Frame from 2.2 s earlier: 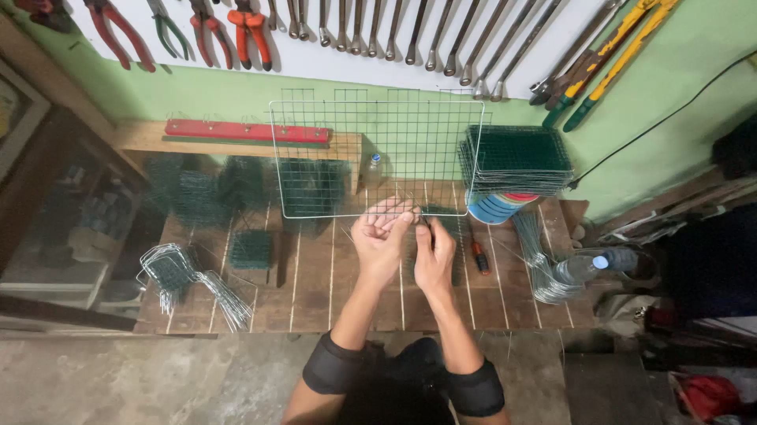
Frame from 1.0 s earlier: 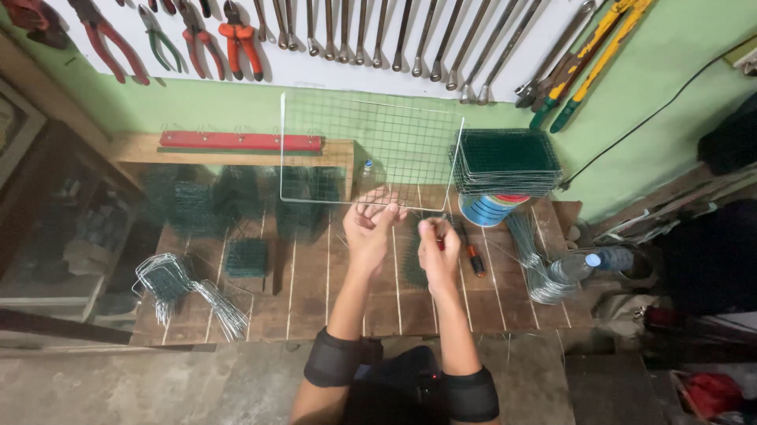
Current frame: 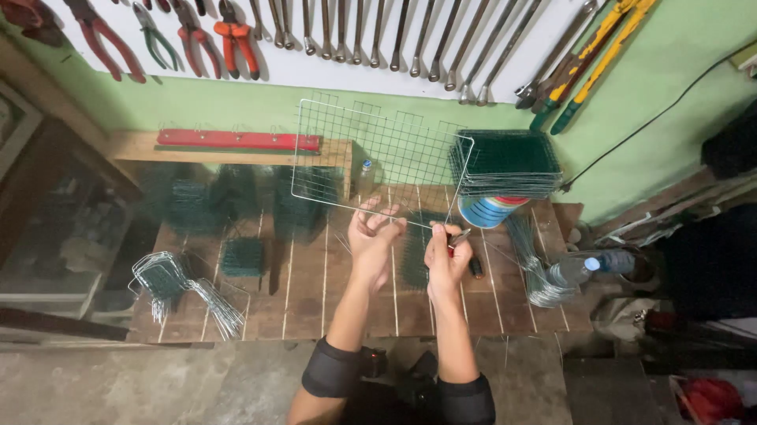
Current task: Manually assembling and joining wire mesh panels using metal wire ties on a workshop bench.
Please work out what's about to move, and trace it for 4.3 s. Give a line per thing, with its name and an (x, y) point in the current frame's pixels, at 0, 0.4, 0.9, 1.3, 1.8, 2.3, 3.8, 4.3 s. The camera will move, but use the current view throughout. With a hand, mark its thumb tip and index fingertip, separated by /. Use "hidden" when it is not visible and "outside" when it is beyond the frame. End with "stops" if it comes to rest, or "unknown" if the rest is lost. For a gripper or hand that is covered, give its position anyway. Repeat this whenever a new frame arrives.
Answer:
green wire mesh panel with silver frame: (380, 162) (395, 164) (426, 167) (427, 166) (425, 167) (417, 167) (418, 171) (422, 173)
red-handled pliers: (455, 242) (471, 238) (470, 240) (470, 237) (473, 235) (467, 237) (439, 246) (439, 246)
left hand: (402, 225)/(379, 199) (385, 212)/(382, 200) (383, 212)/(366, 191) (403, 220)/(375, 182) (406, 221)/(405, 197) (403, 218)/(401, 199) (407, 224)/(402, 202) (412, 227)/(408, 207)
right hand: (438, 226)/(433, 228) (460, 224)/(453, 226) (464, 225)/(463, 221) (461, 221)/(458, 223) (462, 223)/(463, 226) (455, 224)/(457, 216) (418, 231)/(422, 225) (420, 230)/(421, 225)

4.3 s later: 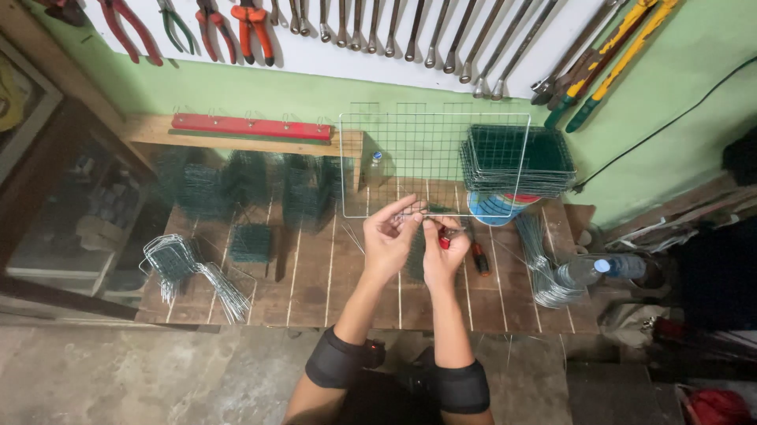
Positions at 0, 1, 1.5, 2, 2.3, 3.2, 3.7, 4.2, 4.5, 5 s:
green wire mesh panel with silver frame: (432, 163) (416, 153) (410, 149) (412, 150) (411, 150) (420, 153) (443, 166) stops
red-handled pliers: (445, 238) (423, 238) (419, 224) (418, 225) (418, 225) (422, 226) (447, 211) (448, 212) (448, 217) (439, 233)
left hand: (419, 217)/(416, 197) (408, 210)/(402, 190) (408, 209)/(400, 188) (409, 208)/(403, 190) (410, 208)/(403, 190) (408, 211)/(405, 195) (416, 217)/(412, 191) (420, 223)/(415, 192) (421, 225)/(415, 193) (425, 230)/(420, 202)
right hand: (426, 222)/(428, 216) (437, 220)/(416, 225) (421, 221)/(410, 225) (420, 219)/(408, 229) (421, 219)/(405, 221) (418, 220)/(420, 222) (429, 222)/(444, 206) (425, 223)/(440, 210) (427, 225)/(440, 213) (433, 229)/(432, 224)

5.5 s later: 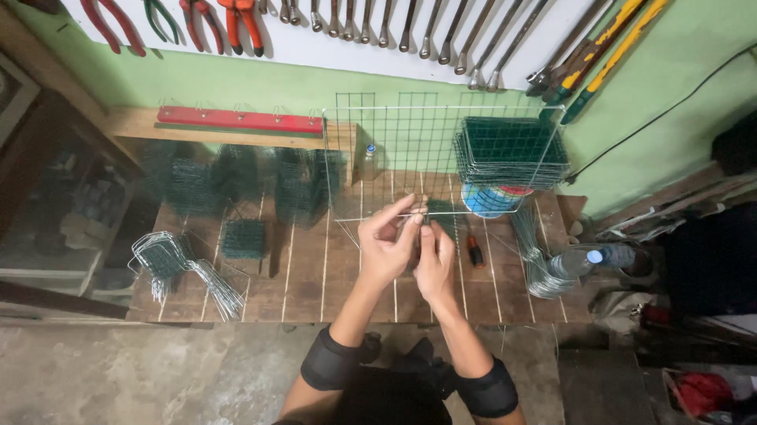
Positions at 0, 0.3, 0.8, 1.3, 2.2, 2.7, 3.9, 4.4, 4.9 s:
green wire mesh panel with silver frame: (438, 157) (447, 166) (457, 189) (452, 181) (455, 160) (485, 162) (486, 161) (510, 165) (509, 165)
red-handled pliers: (428, 226) (451, 213) (459, 214) (455, 212) (468, 239) (508, 233) (530, 236) (502, 235) (502, 234)
left hand: (418, 219)/(414, 195) (419, 218)/(413, 185) (423, 223)/(422, 193) (422, 222)/(418, 191) (435, 221)/(422, 185) (429, 214)/(422, 187) (431, 210)/(424, 184) (449, 218)/(442, 189) (446, 217)/(441, 191)
right hand: (426, 227)/(413, 228) (431, 221)/(448, 204) (435, 238)/(452, 207) (429, 231)/(451, 212) (481, 222)/(476, 217) (508, 215)/(504, 209) (534, 219)/(530, 212) (492, 219)/(485, 219) (489, 218)/(482, 218)

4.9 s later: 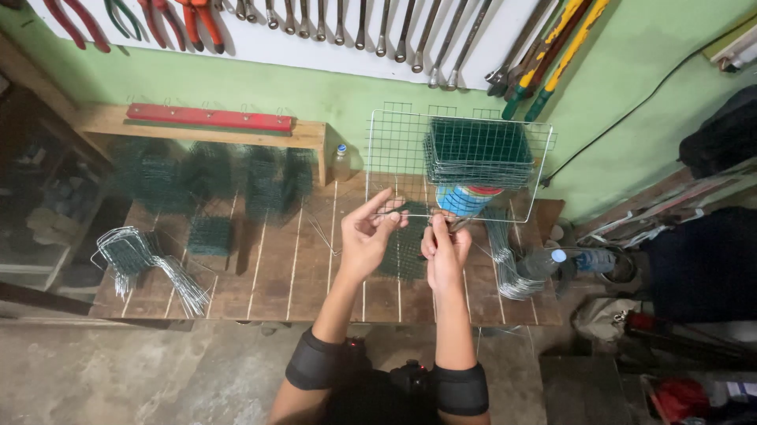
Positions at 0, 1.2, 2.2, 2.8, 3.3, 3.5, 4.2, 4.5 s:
green wire mesh panel with silver frame: (455, 164) (453, 167) (436, 146) (438, 146) (446, 158) (446, 158) (463, 178) (469, 172)
red-handled pliers: (451, 233) (431, 237) (413, 240) (411, 227) (422, 223) (427, 222) (442, 216) (438, 217)
right hand: (438, 216)/(432, 217) (410, 225)/(415, 223) (420, 227)/(407, 230) (412, 223)/(403, 217) (415, 221)/(398, 228) (415, 220)/(402, 237) (420, 228)/(430, 207) (418, 225)/(429, 210)

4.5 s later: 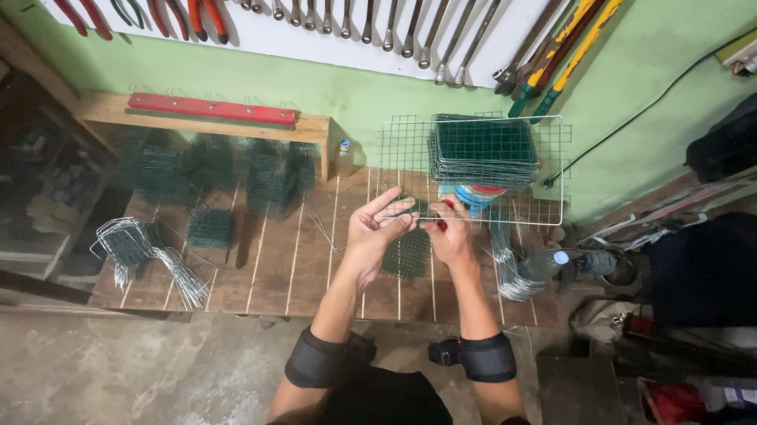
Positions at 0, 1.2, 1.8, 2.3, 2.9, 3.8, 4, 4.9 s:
green wire mesh panel with silver frame: (472, 169) (456, 164) (469, 192) (477, 199) (481, 195) (480, 164) (483, 165) (432, 147)
red-handled pliers: (439, 214) (423, 221) (430, 217) (434, 218) (434, 222) (437, 226) (439, 225) (494, 219)
left hand: (406, 218)/(400, 188) (389, 209)/(379, 183) (393, 217)/(392, 193) (397, 220)/(399, 197) (403, 224)/(400, 196) (409, 218)/(404, 193) (414, 216)/(409, 191) (377, 196)/(344, 158)
right hand: (419, 222)/(430, 207) (405, 224)/(421, 206) (409, 228)/(424, 210) (412, 229)/(430, 216) (413, 233)/(433, 223) (421, 224)/(426, 213) (424, 219)/(428, 215) (503, 205)/(496, 196)

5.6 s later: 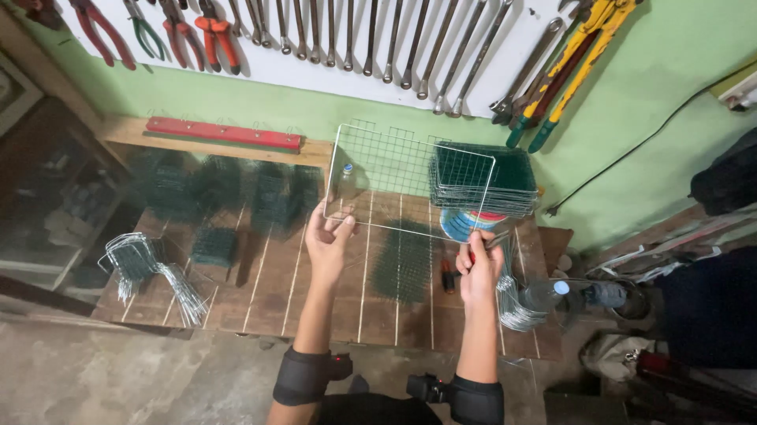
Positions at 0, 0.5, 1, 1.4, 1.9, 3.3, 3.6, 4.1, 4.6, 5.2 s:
green wire mesh panel with silver frame: (410, 182) (426, 190) (448, 174) (442, 163) (408, 143) (370, 120) (372, 120) (374, 126) (381, 128) (381, 128)
red-handled pliers: (486, 246) (496, 253) (483, 247) (447, 238) (437, 217) (400, 232) (403, 233) stops
left hand: (349, 221)/(330, 197) (344, 219)/(350, 206) (370, 225)/(368, 205) (405, 243)/(399, 212) (363, 223)/(361, 204) (361, 220)/(354, 200) (357, 220)/(354, 197) (357, 219)/(355, 201) (356, 223)/(357, 210) (355, 224)/(356, 209)
right hand: (477, 235)/(478, 234) (493, 237)/(491, 236) (491, 236)/(488, 219) (430, 232)/(428, 229) (422, 212)/(421, 211) (384, 219)/(388, 210) (388, 220)/(393, 212) (382, 223)/(389, 213) (382, 227)/(388, 223) (383, 229)/(391, 226)

